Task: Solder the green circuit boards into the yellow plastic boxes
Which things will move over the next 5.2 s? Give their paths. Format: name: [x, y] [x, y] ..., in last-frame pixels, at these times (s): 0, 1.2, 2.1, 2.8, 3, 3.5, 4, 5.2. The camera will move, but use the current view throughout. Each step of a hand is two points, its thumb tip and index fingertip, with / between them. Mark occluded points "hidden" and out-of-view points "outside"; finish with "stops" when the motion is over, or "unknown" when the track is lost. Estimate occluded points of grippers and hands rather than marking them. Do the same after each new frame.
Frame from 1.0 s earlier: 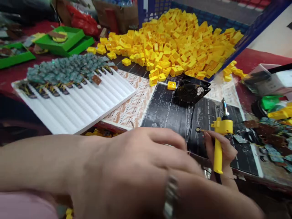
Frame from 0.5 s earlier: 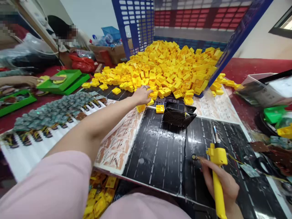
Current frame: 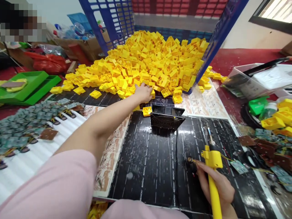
yellow soldering gun: [212, 167] [212, 167] [214, 167] [213, 169] [213, 168] [213, 187] [142, 169] [160, 174]
brown-backed circuit board with wired speaker: [197, 164] [198, 162] [199, 160] [198, 162] [199, 162] [196, 179] [199, 181] [199, 181]
yellow plastic box: hidden [135, 155] [145, 156] stops
yellow plastic box: hidden hidden [129, 161] [129, 161] [129, 161] [129, 161] [130, 162] [130, 184]
yellow plastic box: hidden hidden [129, 179] [129, 179] [129, 179] [129, 179] [131, 181] [142, 190]
yellow plastic box: hidden hidden [111, 168] [110, 176] [110, 176] [112, 171] hidden [106, 168]
yellow plastic box: hidden hidden [132, 137] [132, 143] stops
left hand: [153, 96]/[151, 91] [136, 136]/[141, 126] [128, 141]/[130, 130] [138, 143]/[131, 131] [124, 151]/[124, 145] [116, 173]/[122, 169] [125, 168]/[125, 166] [113, 191]/[117, 172]
right hand: [198, 165]/[197, 160] [196, 163]/[198, 163] [197, 164]/[200, 167] [195, 165]/[198, 167] [196, 165]/[198, 165] [182, 182]/[189, 185] [128, 188]/[132, 174] [143, 202]/[145, 183]

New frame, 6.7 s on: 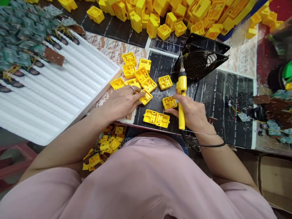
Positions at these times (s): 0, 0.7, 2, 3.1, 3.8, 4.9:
yellow soldering gun: [182, 92] [167, 76] [172, 78] [191, 95] [185, 97] [181, 109]
yellow plastic box: [165, 82] [163, 84] [166, 88] [169, 92] stops
yellow plastic box: [162, 120] [162, 120] [162, 120] [162, 120] [162, 120] [169, 120]
yellow plastic box: [146, 97] [156, 103] [156, 103] [151, 99] [154, 101] [156, 106]
yellow plastic box: [149, 85] [154, 86] [152, 89] [156, 91] stops
left hand: [140, 101]/[144, 95] [151, 90]/[154, 80] [148, 90]/[156, 83] [147, 103]/[143, 104] [149, 104]/[148, 104] [149, 121]/[145, 110]
right hand: [169, 107]/[173, 98] [162, 90]/[158, 81] [167, 92]/[162, 82] [174, 109]/[178, 100] [166, 110]/[173, 101] [166, 126]/[171, 114]

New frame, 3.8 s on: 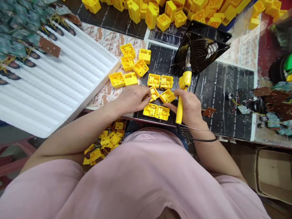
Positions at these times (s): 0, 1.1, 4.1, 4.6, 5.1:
yellow soldering gun: [184, 88] [180, 100] hidden hidden [197, 127]
brown-backed circuit board with wired speaker: [209, 112] [209, 112] [191, 95] [180, 113] [167, 134]
yellow plastic box: [162, 113] [169, 112] hidden hidden [168, 108]
left hand: [147, 97]/[147, 98] [148, 114]/[144, 103] [190, 107]/[193, 91] [175, 118]/[177, 101] [162, 124]/[166, 121]
right hand: [165, 103]/[172, 93] [165, 118]/[170, 106] unknown

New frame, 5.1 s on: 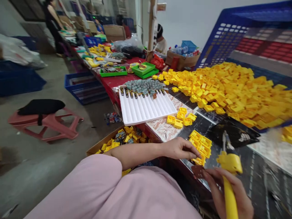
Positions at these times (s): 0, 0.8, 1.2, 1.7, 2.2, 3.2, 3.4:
yellow soldering gun: [229, 173] [230, 171] [224, 165] [224, 155] [218, 157] [232, 184] [226, 181]
brown-backed circuit board with wired speaker: [198, 172] [202, 159] [195, 152] [193, 156] [191, 155] [184, 142] [184, 143]
left hand: [197, 159]/[200, 160] [211, 158]/[203, 159] [211, 149]/[200, 150] [200, 156]/[194, 156] [194, 153]/[190, 155] [184, 143]/[182, 144] [183, 143]/[181, 144]
right hand: [206, 176]/[215, 173] [207, 165]/[212, 163] [200, 161]/[209, 158] [202, 153]/[211, 150] [198, 156]/[205, 153] [220, 180]/[229, 174] [213, 174]/[220, 177]

